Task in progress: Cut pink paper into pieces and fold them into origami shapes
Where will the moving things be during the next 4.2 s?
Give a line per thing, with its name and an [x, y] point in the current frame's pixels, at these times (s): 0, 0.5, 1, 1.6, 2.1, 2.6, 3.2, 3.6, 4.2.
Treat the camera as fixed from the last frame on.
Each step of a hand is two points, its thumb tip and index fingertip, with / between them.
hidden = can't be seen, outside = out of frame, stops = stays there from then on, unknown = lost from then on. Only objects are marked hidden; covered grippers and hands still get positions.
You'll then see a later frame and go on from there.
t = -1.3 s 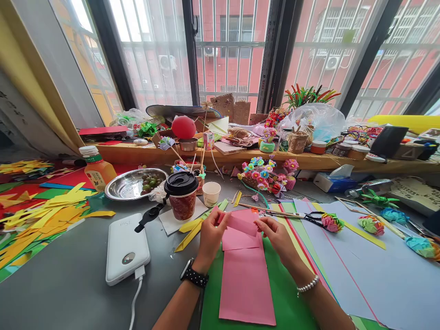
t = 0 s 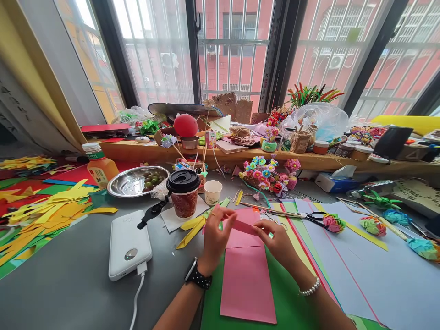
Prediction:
left hand: [235, 215]/[235, 217] [239, 220]/[241, 224] [240, 219]/[240, 225] [245, 226]/[249, 226] [240, 220]/[242, 211] [244, 225]/[246, 226] [243, 225]/[247, 226] [233, 217]/[236, 211] [242, 224]/[247, 225]
right hand: [254, 227]/[251, 231] [266, 217]/[262, 222] [258, 226]/[255, 230] [259, 226]/[255, 229] [262, 225]/[258, 227] [258, 227]/[254, 228] [256, 227]/[252, 230] [262, 223]/[259, 225] [265, 220]/[262, 216]

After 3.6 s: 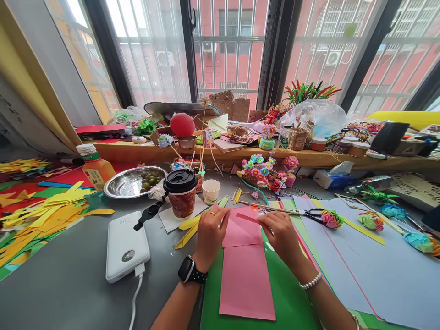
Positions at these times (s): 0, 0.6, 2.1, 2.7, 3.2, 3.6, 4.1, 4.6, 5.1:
small folded pink paper piece: [247, 218] [249, 221] [247, 216] [246, 217] [252, 221] [258, 225] [258, 233] stops
left hand: [231, 216]/[233, 210] [240, 223]/[244, 223] [230, 218]/[234, 216] [235, 220]/[238, 221] [245, 220]/[244, 237] [256, 234]/[257, 225] [264, 244]/[259, 229] [260, 239]/[257, 229] [255, 234]/[258, 227]
right hand: [260, 221]/[257, 224] [263, 219]/[259, 215] [262, 220]/[258, 221] [267, 215]/[264, 215] [264, 220]/[254, 211] [263, 220]/[255, 215] [256, 226]/[254, 225] [254, 227]/[250, 223] [260, 220]/[256, 210]

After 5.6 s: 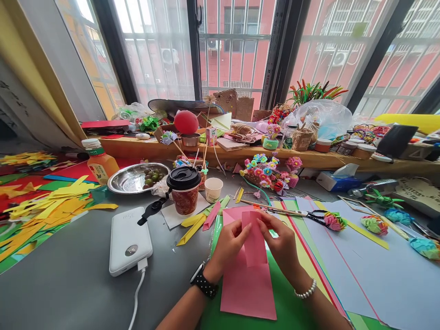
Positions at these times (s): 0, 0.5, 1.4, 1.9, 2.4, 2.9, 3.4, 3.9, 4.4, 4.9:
small folded pink paper piece: [254, 238] [251, 241] [251, 242] [247, 242] [250, 244] [251, 246] [250, 246] [251, 247] [247, 246] [246, 245]
left hand: [252, 225]/[247, 237] [248, 222]/[242, 237] [246, 221]/[237, 235] [246, 222]/[237, 235] [253, 228]/[255, 236] [253, 229]/[253, 238] [254, 228]/[254, 239] [255, 231]/[250, 244] [253, 229]/[246, 240] [250, 227]/[238, 238]
right hand: [261, 224]/[257, 213] [258, 230]/[249, 218] [257, 231]/[247, 216] [257, 232]/[245, 218] [257, 223]/[251, 225] [256, 223]/[252, 225] [257, 222]/[252, 224] [258, 221]/[254, 227] [256, 222]/[260, 234] [255, 224]/[260, 236]

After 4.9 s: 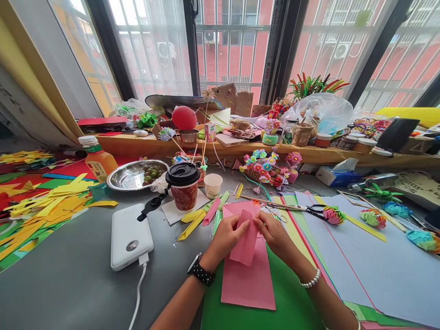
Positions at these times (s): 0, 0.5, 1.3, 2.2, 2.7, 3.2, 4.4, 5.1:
small folded pink paper piece: [245, 239] [245, 245] [245, 202] [251, 204] stops
left hand: [249, 221]/[238, 232] [254, 229]/[252, 237] [245, 214]/[249, 219] [245, 214]/[243, 214] [249, 219]/[243, 211] [254, 225]/[247, 213] [254, 223]/[245, 214] [248, 217]/[245, 209]
right hand: [254, 219]/[259, 230] [253, 221]/[257, 228] [253, 219]/[252, 225] [254, 223]/[247, 222] [255, 217]/[253, 223] stops

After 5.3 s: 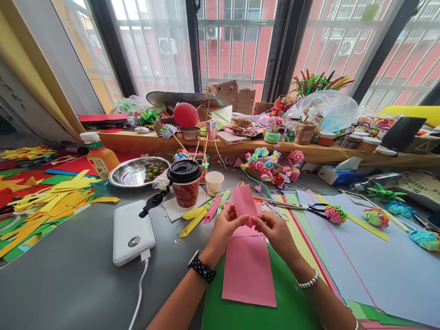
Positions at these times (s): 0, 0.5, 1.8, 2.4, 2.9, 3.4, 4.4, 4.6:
small folded pink paper piece: [245, 204] [243, 205] [243, 207] [241, 207] [239, 207] [235, 205] [253, 226] [254, 228]
left hand: [250, 215]/[246, 208] [250, 216]/[246, 210] [250, 216]/[242, 207] [247, 214]/[240, 205] [246, 213]/[238, 207] [246, 213]/[239, 207] [254, 216]/[254, 224] [255, 217]/[253, 228]
right hand: [253, 217]/[254, 227] [254, 216]/[253, 227] [252, 220]/[254, 232] [249, 223]/[249, 231] [248, 227]/[248, 231] [247, 230]/[248, 234] [261, 213]/[258, 211] [262, 213]/[258, 209]

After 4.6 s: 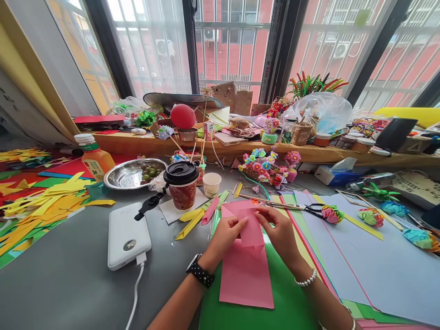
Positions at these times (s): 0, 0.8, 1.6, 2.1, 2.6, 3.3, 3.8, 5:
small folded pink paper piece: [250, 230] [246, 231] [245, 233] [249, 242] [249, 244] [243, 239] [244, 240] [247, 219]
left hand: [251, 219]/[250, 229] [246, 215]/[247, 225] [248, 217]/[243, 230] [255, 225]/[255, 234] [255, 226]/[254, 235] [250, 223]/[245, 235] [254, 227]/[248, 237] [232, 203]/[227, 198]
right hand: [259, 214]/[255, 210] [257, 224]/[245, 216] [255, 219]/[249, 215] [254, 219]/[253, 226] [254, 219]/[254, 227] [250, 221]/[257, 234] [254, 219]/[260, 233] [264, 208]/[264, 212]

